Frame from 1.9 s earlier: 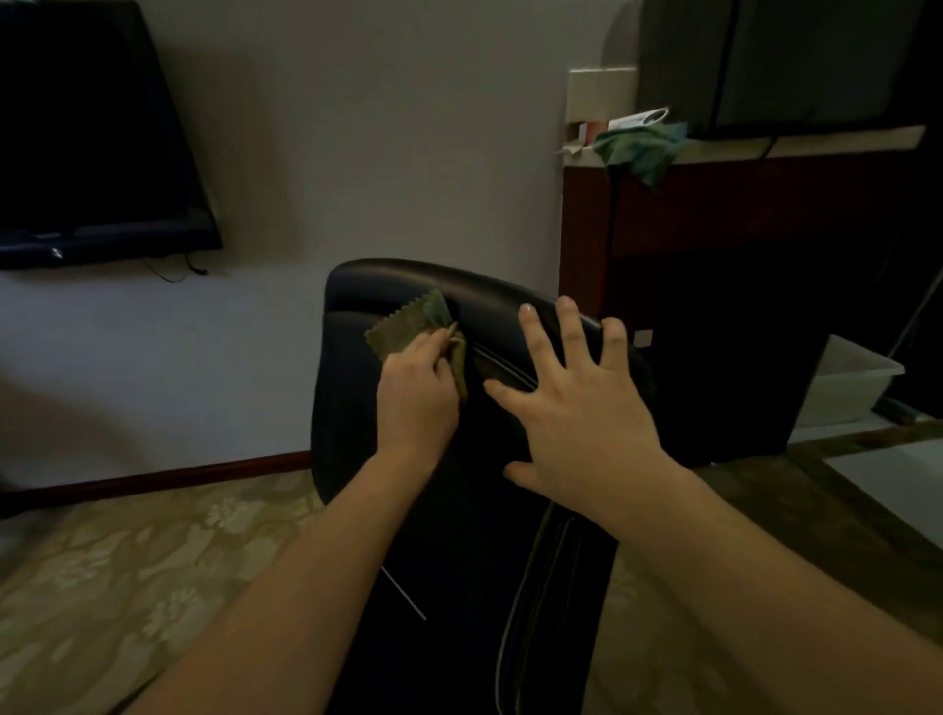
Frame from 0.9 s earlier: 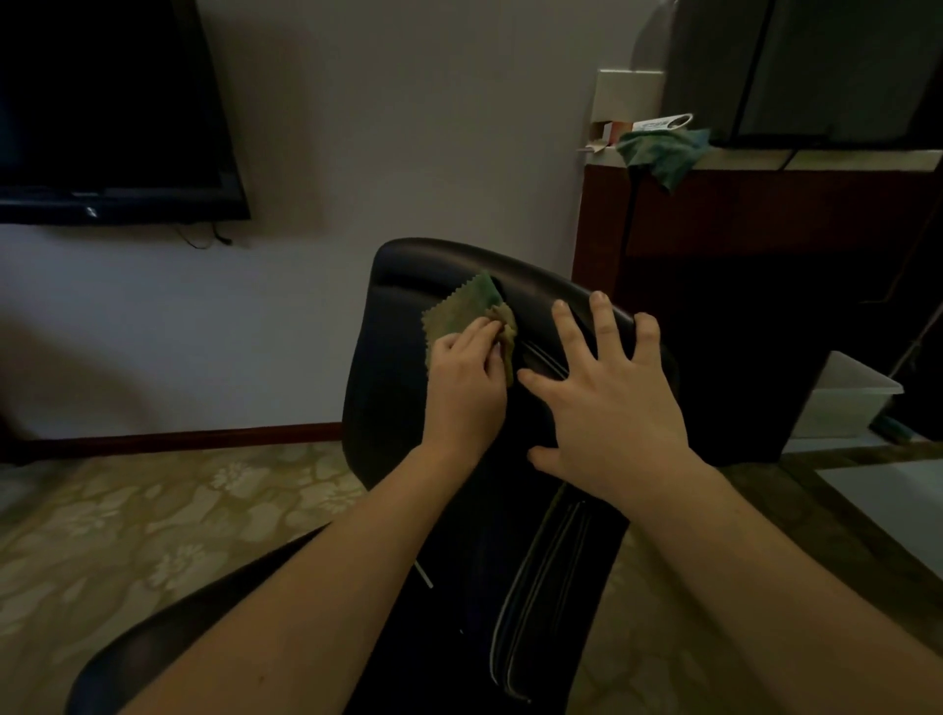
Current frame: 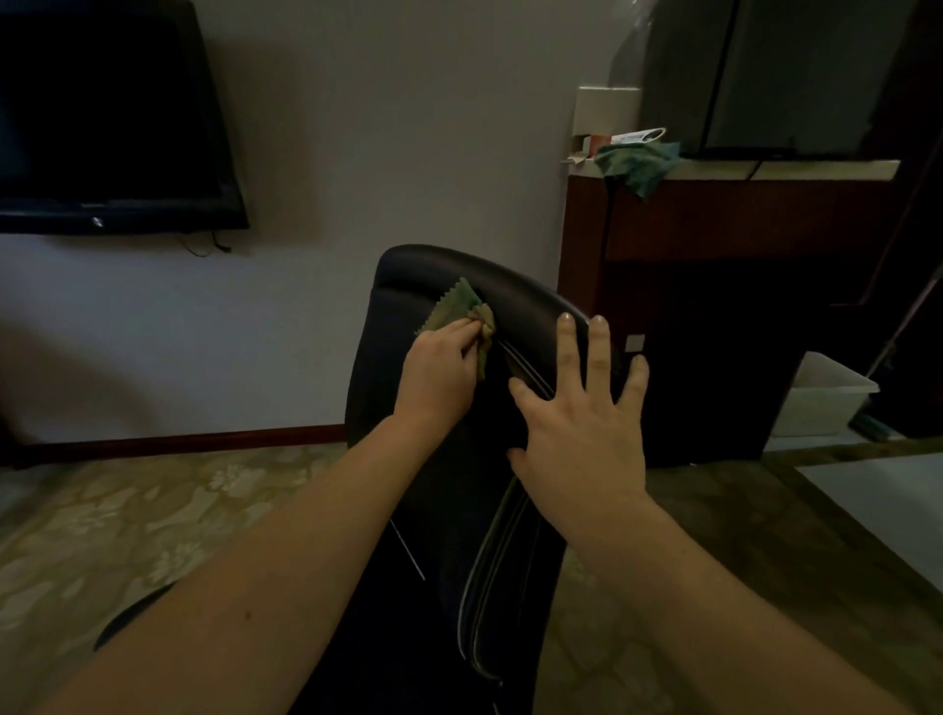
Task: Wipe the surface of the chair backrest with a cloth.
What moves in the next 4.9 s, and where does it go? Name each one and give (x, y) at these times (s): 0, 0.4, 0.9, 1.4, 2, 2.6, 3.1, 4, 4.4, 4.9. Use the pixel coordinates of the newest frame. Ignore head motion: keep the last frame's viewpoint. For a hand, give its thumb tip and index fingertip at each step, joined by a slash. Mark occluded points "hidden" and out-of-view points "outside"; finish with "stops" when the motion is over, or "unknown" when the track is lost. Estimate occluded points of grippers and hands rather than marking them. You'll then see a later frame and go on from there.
green and olive cleaning cloth: (463, 315) (471, 329) (468, 327) (459, 320) (476, 331) (485, 338) (484, 336) (500, 347) (507, 348) (522, 368)
black leather office chair: (449, 501) (443, 517) (448, 508) (441, 502) (448, 516) (445, 522) (445, 521) (445, 534) (444, 525) (448, 551)
left hand: (476, 340)/(481, 321) (485, 362)/(489, 335) (481, 359)/(486, 336) (474, 343)/(479, 324) (488, 355)/(494, 339) (499, 370)/(507, 358) (493, 363)/(502, 340) (513, 371)/(525, 355) (506, 383)/(521, 362) (531, 414)/(547, 395)
right hand: (508, 434)/(509, 374) (500, 427)/(508, 375) (504, 429)/(519, 395) (504, 418)/(516, 387) (507, 425)/(515, 381) (504, 454)/(517, 405) (500, 461)/(512, 405) (504, 463)/(523, 419) (521, 455)/(524, 418) (610, 387)/(625, 330)

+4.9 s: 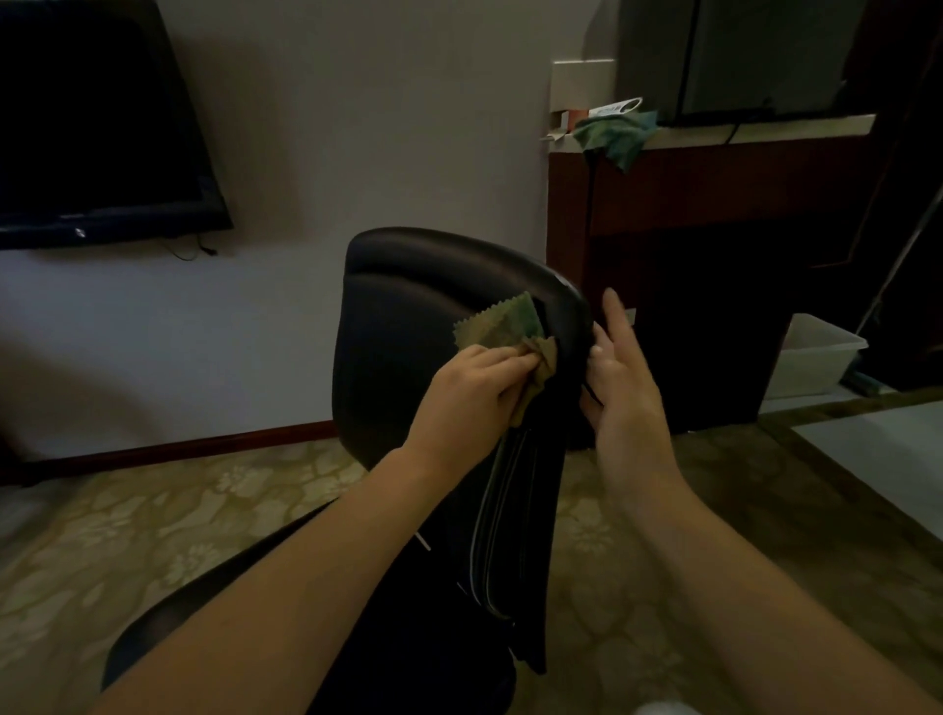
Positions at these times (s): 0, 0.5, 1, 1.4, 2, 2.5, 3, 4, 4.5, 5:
green and olive cleaning cloth: (510, 336) (510, 347) (509, 337) (495, 368) (498, 347) (489, 374) (481, 385) (470, 405) (468, 412) (473, 471)
black leather office chair: (449, 509) (448, 537) (409, 440) (409, 453) (405, 450) (403, 458) (401, 472) (390, 489) (380, 490) (398, 481)
left hand: (521, 379)/(536, 360) (518, 387)/(531, 369) (516, 378)/(526, 355) (511, 410)/(519, 398) (513, 384)/(526, 351) (502, 403)/(512, 383) (493, 418)/(504, 403) (484, 436)/(495, 422) (472, 439)/(487, 417) (481, 500)/(488, 477)
right hand: (593, 343)/(603, 288) (576, 354)/(576, 337) (584, 373)/(570, 355) (559, 403)/(573, 352) (554, 396)/(562, 364) (549, 399)/(561, 363) (549, 402)/(559, 364) (552, 411)/(552, 406) (552, 410)/(555, 414) (561, 423)/(566, 425)

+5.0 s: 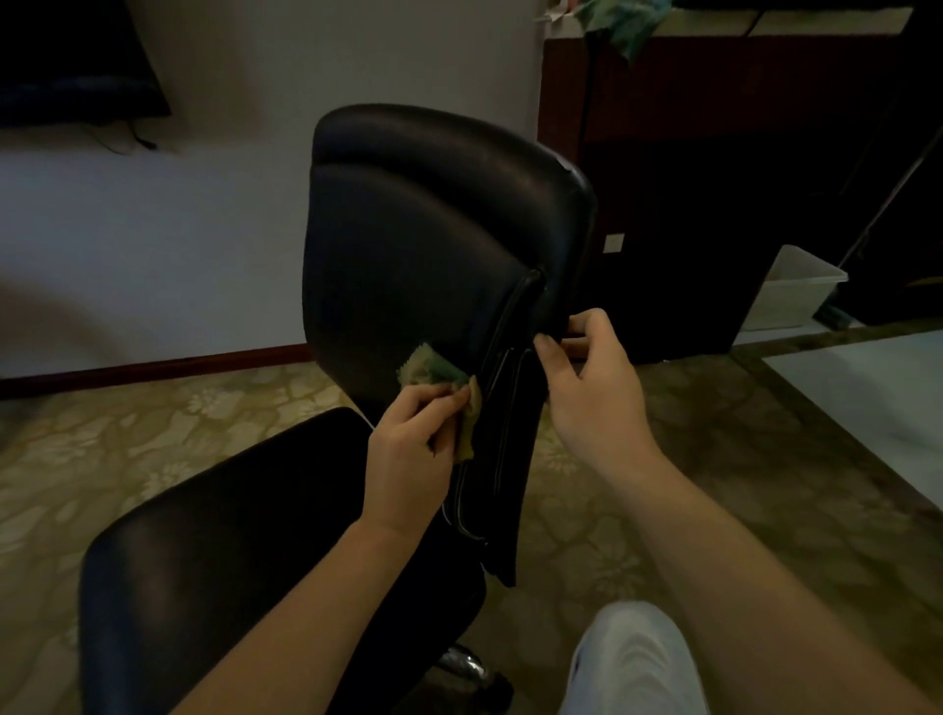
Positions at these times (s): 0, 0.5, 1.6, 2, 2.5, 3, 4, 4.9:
green and olive cleaning cloth: (446, 383) (464, 329) (454, 341) (439, 350) (443, 369) (453, 347) (439, 428) (422, 426)
black leather office chair: (361, 391) (350, 400) (350, 412) (321, 422) (339, 413) (342, 421) (349, 434) (349, 423)
left hand: (454, 414)/(463, 389) (468, 355)/(483, 328) (458, 367)/(475, 352) (426, 351)/(446, 330) (443, 379)/(463, 374) (443, 355)/(463, 337) (433, 444)/(454, 432) (415, 443)/(437, 437)
right hand: (546, 330)/(552, 332) (544, 333)/(550, 336) (530, 348)/(543, 323) (511, 376)/(531, 328) (523, 381)/(541, 331) (526, 392)/(544, 340) (524, 418)/(551, 357) (518, 453)/(532, 401)

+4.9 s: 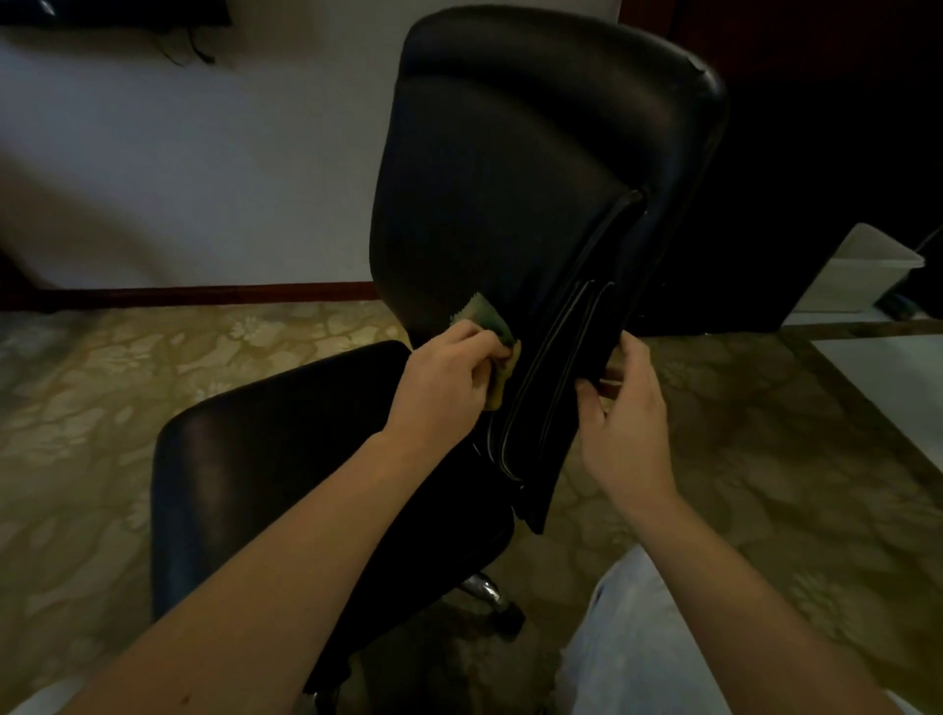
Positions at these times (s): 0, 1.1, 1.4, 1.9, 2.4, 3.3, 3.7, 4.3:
green and olive cleaning cloth: (492, 341) (507, 344) (497, 364) (499, 353) (494, 385) (483, 413) (463, 372) (472, 419)
black leather office chair: (420, 332) (427, 331) (431, 338) (422, 332) (430, 341) (430, 347) (422, 335) (428, 352)
left hand: (483, 356)/(506, 354) (491, 351)/(511, 327) (489, 376)/(506, 357) (488, 357)/(509, 334) (487, 383)/(504, 375) (472, 407)/(493, 401) (450, 369)/(468, 355) (468, 428)/(485, 423)
right hand: (584, 377)/(606, 327) (577, 387)/(606, 333) (575, 388)/(608, 335) (574, 389)/(608, 329) (577, 388)/(614, 324) (576, 389)/(611, 328) (568, 395)/(608, 327) (566, 400)/(611, 327)

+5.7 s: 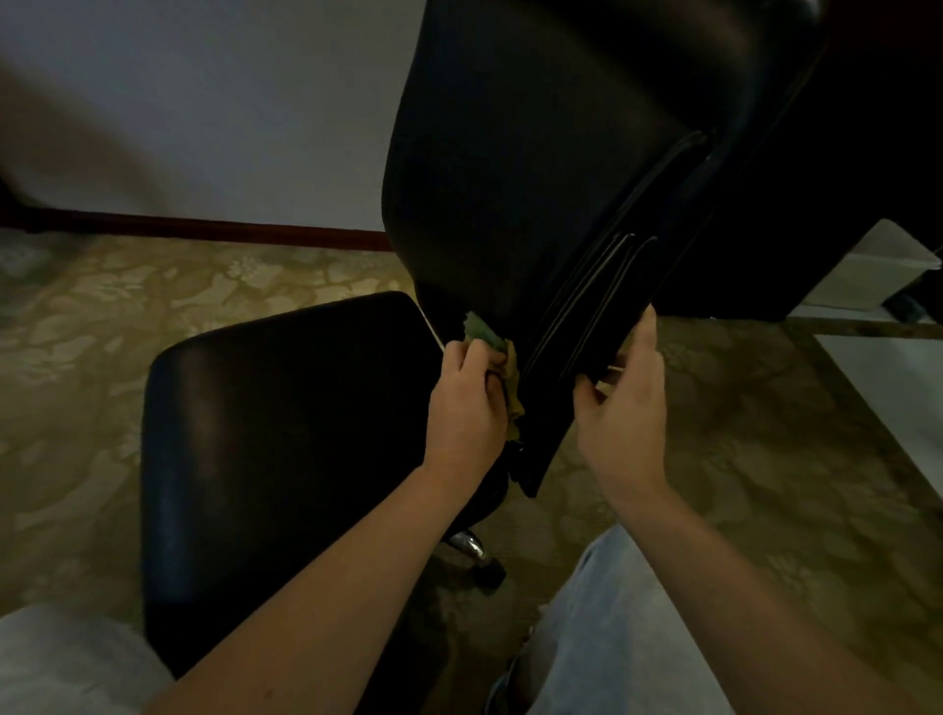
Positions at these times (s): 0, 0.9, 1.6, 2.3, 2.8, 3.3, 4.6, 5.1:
green and olive cleaning cloth: (498, 369) (487, 420) (470, 419) (589, 267) (608, 262) (571, 307) (571, 286) (544, 331)
black leather office chair: (439, 310) (447, 322) (463, 318) (466, 261) (478, 258) (467, 264) (463, 278) (464, 281)
left hand: (488, 373)/(498, 366) (469, 411)/(479, 407) (465, 396)/(473, 380) (616, 269)/(599, 225) (623, 237)/(618, 206) (575, 286)/(582, 250) (584, 298)/(577, 245) (547, 335)/(547, 293)
right hand: (584, 373)/(652, 299) (583, 381)/(653, 310) (592, 359)/(645, 294) (643, 289)/(707, 220) (648, 294)/(699, 223) (644, 291)/(702, 219) (639, 299)/(693, 232) (639, 300)/(692, 231)

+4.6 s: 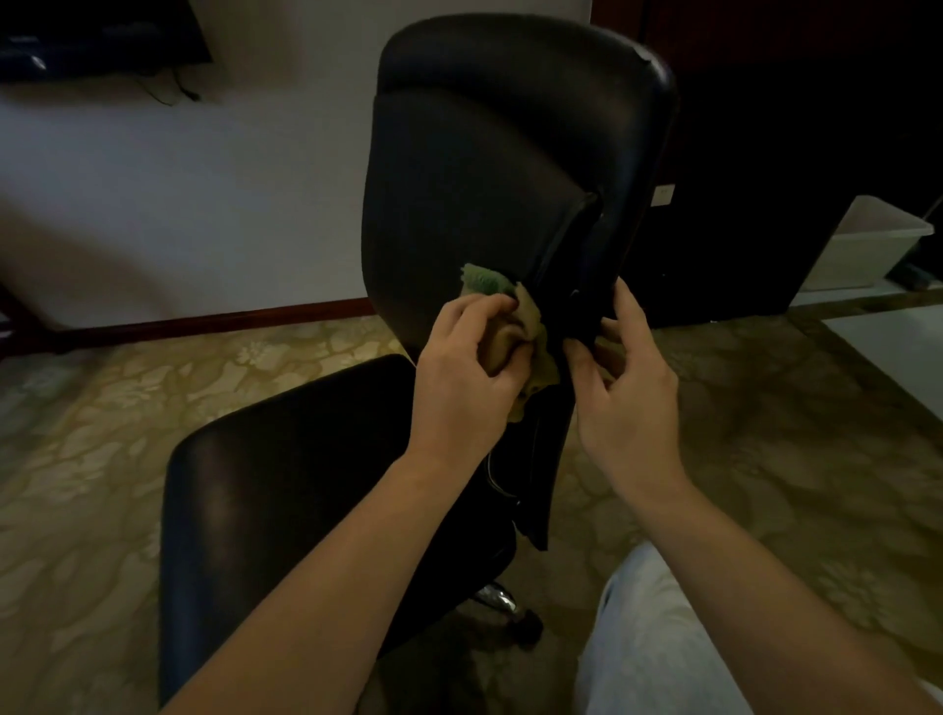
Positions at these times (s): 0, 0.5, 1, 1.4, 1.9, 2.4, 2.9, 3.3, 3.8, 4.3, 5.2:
green and olive cleaning cloth: (511, 336) (497, 381) (516, 329) (500, 372) (496, 382) (485, 388) (490, 403) (501, 377) (478, 440) (488, 420) (467, 438)
black leather office chair: (408, 346) (409, 349) (407, 344) (405, 348) (406, 348) (402, 351) (407, 353) (403, 353) (408, 358) (405, 360) (411, 367)
left hand: (525, 345)/(509, 298) (500, 385)/(493, 345) (521, 335)/(514, 294) (503, 363)/(497, 330) (499, 384)/(492, 347) (485, 382)/(479, 347) (494, 396)/(485, 363) (500, 376)/(496, 340) (480, 437)/(478, 406) (487, 408)/(482, 379) (470, 430)/(464, 397)
right hand: (574, 338)/(610, 269) (574, 339)/(609, 268) (574, 339)/(611, 268) (563, 356)/(613, 274) (565, 375)/(605, 303) (557, 386)/(591, 314) (563, 382)/(585, 321) (564, 386)/(587, 325) (562, 390)/(586, 330) (557, 405)/(570, 357) (551, 422)/(566, 369)

